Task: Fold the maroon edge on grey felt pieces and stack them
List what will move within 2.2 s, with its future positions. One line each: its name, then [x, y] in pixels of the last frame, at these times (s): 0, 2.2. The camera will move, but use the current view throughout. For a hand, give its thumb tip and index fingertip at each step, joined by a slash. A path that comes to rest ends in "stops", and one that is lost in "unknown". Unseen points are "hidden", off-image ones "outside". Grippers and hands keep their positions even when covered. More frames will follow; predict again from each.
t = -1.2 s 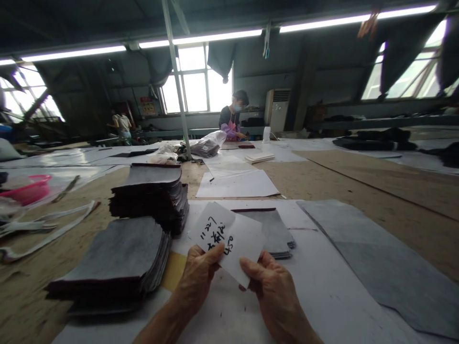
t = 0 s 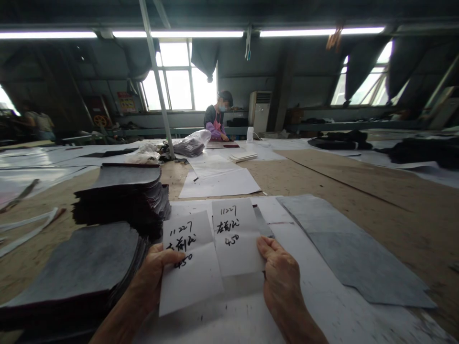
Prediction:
white handwritten paper label: [189, 262] [198, 258]
white handwritten paper label: [237, 237] [249, 230]
right hand: [256, 236]/[256, 239] [265, 233]/[269, 232]

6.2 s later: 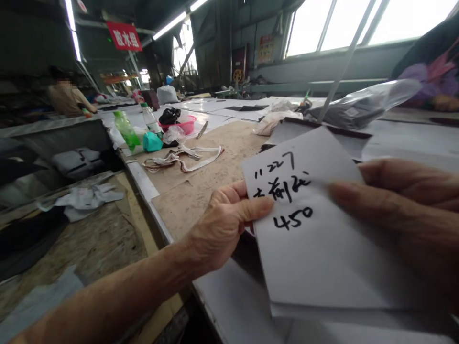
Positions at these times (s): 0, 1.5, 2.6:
white handwritten paper label: [326, 225] hidden [192, 151]
white handwritten paper label: [337, 312] hidden [187, 165]
large brown cardboard sheet: [201, 182] [234, 146] [233, 134]
right hand: [327, 183]/[328, 180] [208, 162]/[207, 167] [212, 155]/[213, 163]

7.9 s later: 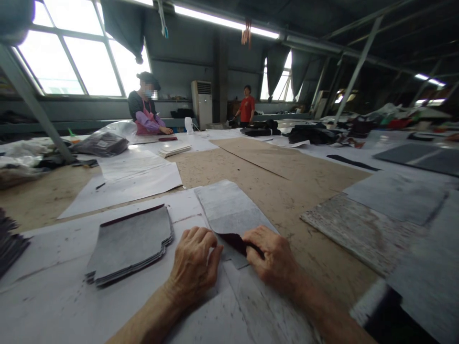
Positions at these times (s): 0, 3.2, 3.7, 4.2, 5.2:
grey felt piece with maroon edge: [233, 215] hidden outside outside outside

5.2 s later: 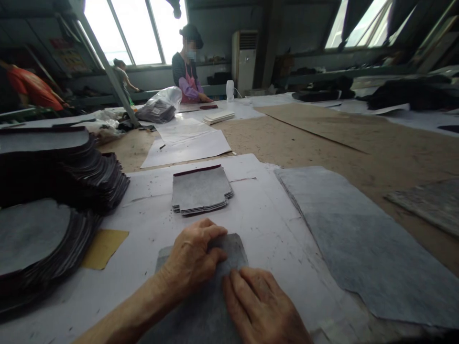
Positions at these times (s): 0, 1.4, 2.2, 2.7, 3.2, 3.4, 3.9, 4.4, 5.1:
grey felt piece with maroon edge: [203, 298] [216, 300] [208, 303] [205, 301] [192, 303] [188, 301] [190, 295] [192, 289] [177, 296]
left hand: [221, 248]/[231, 237] [230, 247]/[241, 242] [202, 254]/[218, 246] [205, 256]/[218, 249] [193, 253]/[207, 247] [170, 252]/[192, 246] unknown
right hand: [238, 298]/[222, 281] [256, 252]/[238, 239] [245, 260]/[228, 247] [260, 236]/[243, 235] [224, 254]/[212, 251] [227, 253]/[210, 245] unknown

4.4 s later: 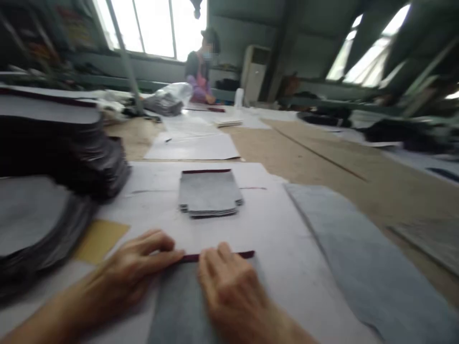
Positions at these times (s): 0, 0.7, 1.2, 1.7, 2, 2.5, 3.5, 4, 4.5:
grey felt piece with maroon edge: [197, 306] [180, 313] [183, 309] [181, 308] [181, 308] [184, 263] [207, 190] stops
left hand: [154, 260]/[180, 259] [153, 267]/[171, 266] [128, 282]/[145, 291] [128, 280]/[142, 291] [140, 270]/[146, 278] [160, 243]/[156, 255] [187, 166]/[184, 168] [190, 169]/[187, 170] unknown
right hand: [195, 278]/[190, 270] [183, 269]/[175, 276] [189, 263]/[162, 257] [186, 264]/[156, 261] [195, 254]/[193, 254] [214, 240]/[214, 249] [222, 166]/[225, 167] [223, 161]/[226, 160] [332, 240]/[333, 240]

